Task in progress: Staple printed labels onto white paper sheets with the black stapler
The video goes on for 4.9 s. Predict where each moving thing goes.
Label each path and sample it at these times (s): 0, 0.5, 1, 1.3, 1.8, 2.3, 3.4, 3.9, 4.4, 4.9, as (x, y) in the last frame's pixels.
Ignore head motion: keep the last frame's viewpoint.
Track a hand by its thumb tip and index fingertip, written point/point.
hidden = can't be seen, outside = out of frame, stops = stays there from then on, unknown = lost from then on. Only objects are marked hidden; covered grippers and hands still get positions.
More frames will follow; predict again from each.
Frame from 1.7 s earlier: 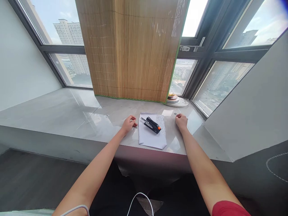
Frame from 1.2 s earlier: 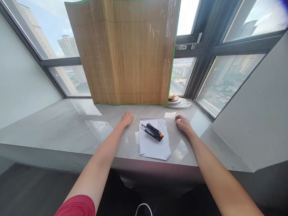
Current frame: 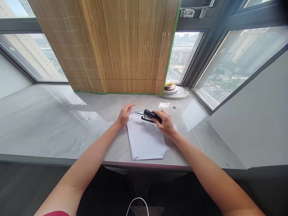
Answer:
black stapler with orange button: (151, 116) (150, 119) (150, 117) (151, 118) (151, 118) (151, 117) (150, 120) (161, 113) (166, 116) (165, 120)
white paper sheets with writing: (146, 137) (146, 137) (146, 137) (146, 137) (146, 137) (146, 137) (146, 137) (146, 137) (141, 129) (139, 127)
left hand: (133, 106)/(137, 107) (141, 117)/(142, 117) (143, 119)/(143, 117) (144, 120)/(144, 118) (144, 119)/(144, 117) (144, 119)/(144, 117) (145, 121)/(142, 114) (134, 113)/(135, 112) (129, 108)/(131, 109) (127, 107)/(128, 109)
right hand: (152, 118)/(150, 113) (151, 119)/(148, 115) (152, 119)/(148, 115) (152, 118)/(149, 114) (152, 119)/(149, 115) (153, 118)/(150, 114) (151, 120)/(148, 115) (162, 112)/(161, 108) (167, 116)/(165, 112) (165, 120)/(163, 116)

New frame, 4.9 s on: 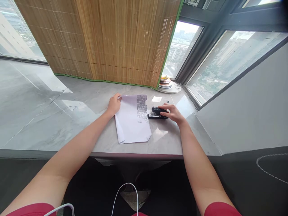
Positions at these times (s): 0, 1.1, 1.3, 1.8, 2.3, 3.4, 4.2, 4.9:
black stapler with orange button: (158, 113) (152, 110) (165, 117) (160, 119) (158, 118) stops
left hand: (120, 98)/(122, 99) (123, 97)/(124, 99) (123, 96)/(123, 98) (131, 103)/(131, 98) (141, 120)/(148, 118) (142, 132)/(151, 126) stops
right hand: (159, 113)/(156, 108) (154, 111)/(153, 107) (165, 116)/(163, 112) (159, 119)/(156, 115) (159, 118)/(155, 112) (159, 120)/(151, 116) (158, 120)/(150, 116) (160, 118)/(153, 114)

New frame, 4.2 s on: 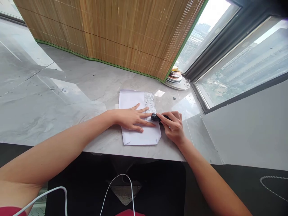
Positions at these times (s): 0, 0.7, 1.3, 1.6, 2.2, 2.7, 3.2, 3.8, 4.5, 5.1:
black stapler with orange button: (160, 118) (162, 117) (169, 110) (168, 110) (155, 100) (150, 106) (171, 117) (121, 105) stops
white paper sheets with writing: (139, 118) (139, 118) (139, 118) (139, 118) (139, 118) (152, 127) (173, 134) (168, 131) (121, 122) (144, 127)
left hand: (144, 132)/(155, 126) (143, 131)/(154, 125) (142, 127)/(152, 123) (140, 126)/(151, 121) (141, 114)/(145, 111) (128, 84)/(129, 88) (128, 89)/(123, 97) (129, 89)/(123, 97) (52, 52)/(68, 76) (85, 62)/(84, 81)
right hand: (164, 119)/(155, 114) (167, 118)/(159, 112) (172, 111)/(172, 103) (169, 113)/(170, 106) (156, 102)/(157, 101) (152, 110)/(153, 109) (181, 112)/(179, 112) (170, 103)/(172, 97) (125, 89)/(128, 84) (122, 90)/(129, 82)

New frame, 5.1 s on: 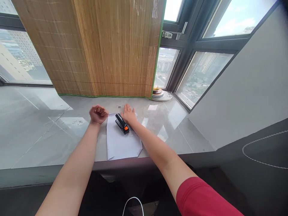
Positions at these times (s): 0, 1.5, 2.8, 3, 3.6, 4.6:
black stapler with orange button: (122, 124) (142, 115) (142, 116) (142, 116) (144, 112) (143, 109)
left hand: (97, 101)/(96, 112) (129, 120)/(129, 118) (132, 122)/(131, 115) (132, 122)/(131, 115) (123, 104)/(129, 114) (129, 108)/(131, 112)
right hand: (122, 112)/(126, 105) (143, 117)/(141, 115) (149, 116)/(147, 115) (149, 116)/(147, 115) (145, 115)/(144, 114) (147, 111)/(143, 109)

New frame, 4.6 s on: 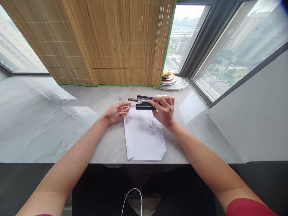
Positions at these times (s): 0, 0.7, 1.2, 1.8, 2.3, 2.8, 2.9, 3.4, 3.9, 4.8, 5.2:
black stapler with orange button: (147, 103) (144, 112) (144, 112) (144, 112) (142, 112) (144, 111) (144, 111) (144, 111) (149, 110) (164, 103) (158, 111)
white paper sheets with writing: (144, 134) (144, 134) (144, 134) (144, 134) (144, 134) (144, 134) (144, 134) (144, 134) (144, 134) (132, 123) (133, 115)
small strip of staples: (120, 98) (120, 98) (120, 98) (121, 102) (127, 104) (128, 110) (128, 111) hidden hidden hidden hidden
small strip of staples: (127, 107) (133, 116) (159, 96) (169, 100) stops
left hand: (127, 101)/(130, 106) (134, 117)/(131, 117) (123, 102)/(123, 108) (120, 104)/(124, 102) (131, 105)/(130, 103) (134, 113)/(135, 103) (134, 113)/(135, 104) (134, 113)/(134, 111) (134, 113)/(134, 110) (120, 105)/(122, 103) (116, 100)/(116, 101)
right hand: (151, 105)/(147, 103) (137, 119)/(136, 115) (160, 99)/(159, 98) (188, 91)/(181, 93) (141, 115)/(138, 107) (143, 114)/(140, 108) (143, 114)/(140, 108) (143, 114)/(140, 108) (147, 113)/(145, 107) (161, 105)/(162, 98) (157, 115)/(155, 108)

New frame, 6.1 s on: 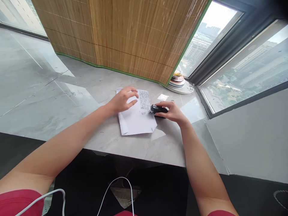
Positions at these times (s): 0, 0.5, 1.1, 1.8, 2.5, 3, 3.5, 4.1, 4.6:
black stapler with orange button: (159, 110) (157, 110) (155, 110) (156, 111) (163, 105) stops
white paper sheets with writing: (136, 112) (136, 112) (136, 112) (136, 112) (135, 113) (135, 112) (135, 112) (133, 115) (133, 119)
left hand: (136, 103)/(139, 99) (140, 125)/(149, 119) (140, 125)/(148, 118) (140, 125)/(149, 119) (140, 124)/(147, 116) (140, 124)/(146, 117) (140, 124)/(147, 117) (140, 116)/(147, 113) (140, 121)/(146, 116)
right hand: (155, 113)/(153, 108) (153, 109)/(149, 107) (152, 110)/(147, 109) (153, 110)/(148, 110) (162, 102)/(159, 101) stops

